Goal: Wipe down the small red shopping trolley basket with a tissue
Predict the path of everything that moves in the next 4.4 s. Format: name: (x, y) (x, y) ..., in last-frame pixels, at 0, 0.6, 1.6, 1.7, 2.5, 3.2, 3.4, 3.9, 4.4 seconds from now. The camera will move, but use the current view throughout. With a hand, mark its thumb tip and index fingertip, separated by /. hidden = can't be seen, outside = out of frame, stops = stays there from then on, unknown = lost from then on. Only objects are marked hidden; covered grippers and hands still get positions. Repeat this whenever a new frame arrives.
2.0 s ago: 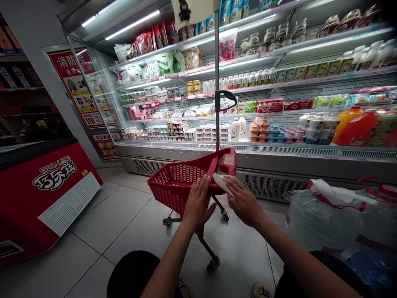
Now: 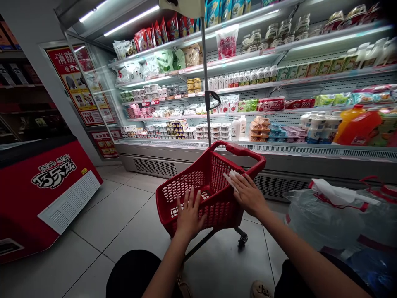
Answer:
small red shopping trolley: (206, 195) (209, 192) (213, 194) (213, 194) (214, 192) (218, 191) (218, 190) stops
white tissue: (232, 178) (231, 181) (226, 192) (233, 183) (233, 185) (230, 189) (221, 197) (238, 179) (225, 198)
left hand: (205, 213)/(202, 191) (211, 216)/(208, 193) (213, 218)/(213, 194) (214, 218)/(213, 195) (208, 221)/(204, 198) (212, 219)/(212, 196) (212, 223)/(213, 200) (218, 228)/(213, 201) (227, 230)/(221, 203)
right hand: (233, 191)/(225, 178) (235, 191)/(226, 178) (229, 204)/(218, 192) (240, 196)/(227, 184) (230, 200)/(226, 186) (228, 205)/(223, 190) (226, 213)/(218, 200) (235, 191)/(232, 179) (227, 215)/(218, 202)

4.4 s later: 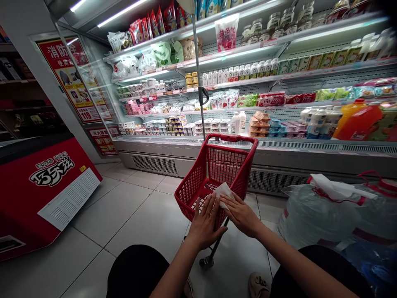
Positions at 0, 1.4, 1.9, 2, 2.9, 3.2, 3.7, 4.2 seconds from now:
small red shopping trolley: (215, 184) (220, 181) (217, 180) (216, 181) (214, 181) (214, 180) (211, 182) (207, 183)
white tissue: (223, 194) (238, 201) (243, 200) (241, 203) (243, 206) (249, 199) (242, 204) (236, 206)
left hand: (225, 226)/(219, 199) (216, 207)/(216, 191) (223, 213)/(223, 197) (221, 214)/(222, 197) (224, 222)/(227, 202) (226, 222)/(228, 201) (224, 226)/(227, 204) (224, 230)/(228, 206)
right hand: (225, 210)/(216, 198) (231, 220)/(225, 204) (242, 215)/(235, 197) (238, 220)/(229, 202) (241, 223)/(234, 207) (242, 212)/(238, 196) (234, 219)/(229, 203) (229, 221)/(225, 204)

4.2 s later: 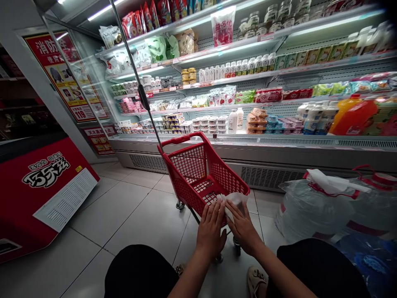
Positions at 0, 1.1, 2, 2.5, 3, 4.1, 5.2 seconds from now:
white tissue: (233, 204) (242, 188) (241, 187) (239, 196) (234, 202) (249, 195) (235, 191)
left hand: (222, 227)/(226, 204) (219, 222)/(225, 200) (222, 224)/(224, 200) (217, 225)/(221, 202) (211, 212)/(213, 191) (209, 204)/(218, 182) (219, 205)/(219, 184)
right hand: (227, 219)/(223, 202) (239, 197)/(234, 186) (242, 194)/(239, 182) (243, 206)/(233, 192) (235, 217)/(227, 201) (246, 205)/(246, 188) (226, 199)/(222, 181)

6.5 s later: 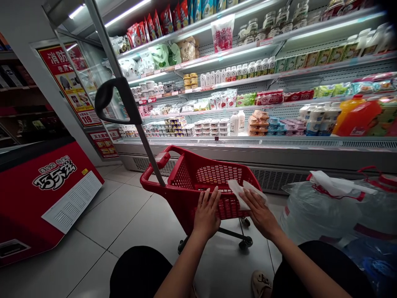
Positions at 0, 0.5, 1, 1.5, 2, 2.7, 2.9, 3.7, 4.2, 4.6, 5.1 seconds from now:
white tissue: (246, 194) (233, 191) (241, 183) (235, 183) (219, 187) (201, 184) (214, 185) (228, 184) (227, 187) (208, 188) (222, 188)
left hand: (215, 215)/(221, 192) (215, 210)/(218, 188) (207, 204)/(209, 184) (204, 206)/(208, 186) (204, 205)/(207, 184) (193, 198)/(192, 179) (192, 200)/(194, 179) (197, 201)/(202, 183) (188, 200)/(195, 182) (194, 199)/(197, 183) (200, 200)/(204, 183)
right hand: (249, 208)/(240, 193) (232, 208)/(226, 193) (236, 197)/(232, 183) (236, 195)/(229, 183) (217, 199)/(211, 185) (200, 198)/(194, 184) (209, 194)/(203, 183) (219, 193)/(214, 181) (223, 195)/(217, 183) (207, 202)/(199, 186) (218, 200)/(212, 186)

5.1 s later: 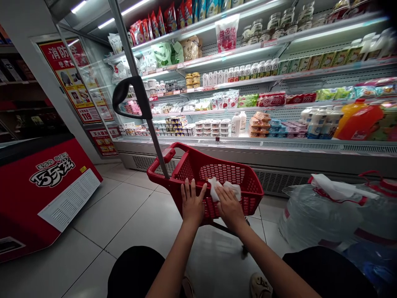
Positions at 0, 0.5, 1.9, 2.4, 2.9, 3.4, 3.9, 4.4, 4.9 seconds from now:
small red shopping trolley: (207, 185) (205, 184) (204, 183) (203, 180) (201, 180) (199, 180) stops
white tissue: (224, 190) (235, 193) (246, 195) (233, 193) (243, 198) (222, 200) (226, 203) (232, 204) (228, 200)
left hand: (201, 201)/(206, 183) (196, 201)/(202, 182) (208, 205)/(214, 186) (219, 207)/(221, 187) (211, 208)/(217, 188) (210, 212)/(208, 188) (205, 210)/(207, 190) (209, 207)/(206, 186) (209, 207)/(206, 191)
right hand: (220, 202)/(214, 187) (231, 203)/(224, 187) (243, 203)/(235, 189) (231, 206)/(226, 190) (242, 212)/(236, 195) (220, 217)/(212, 199) (234, 219)/(220, 204) (235, 216)/(224, 201) (237, 216)/(224, 200)

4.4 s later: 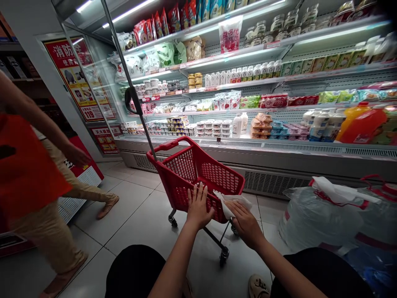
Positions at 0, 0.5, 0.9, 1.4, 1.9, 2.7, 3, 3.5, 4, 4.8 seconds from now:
small red shopping trolley: (198, 180) (197, 179) (196, 175) (197, 175) (202, 178) (210, 179) (210, 179) (209, 179) (206, 180) (204, 181)
white tissue: (232, 204) (228, 200) (223, 201) (236, 193) (219, 206) (229, 206) (231, 206) (227, 210) (221, 209) (231, 205)
left hand: (209, 207)/(207, 186) (209, 206)/(206, 190) (213, 209)/(203, 188) (216, 207)/(203, 187) (204, 209)/(198, 189) (213, 216)/(211, 197) (206, 217)/(210, 198) (203, 218)/(208, 199) (198, 217)/(204, 198) (194, 218)/(197, 204)
right hand: (235, 216)/(224, 200) (237, 216)/(224, 200) (226, 218)/(213, 202) (234, 202)/(224, 193) (222, 222)/(210, 204) (232, 224)/(222, 205) (241, 220)/(225, 205) (235, 230)/(218, 216) (231, 218)/(214, 209) (234, 215)/(222, 203)

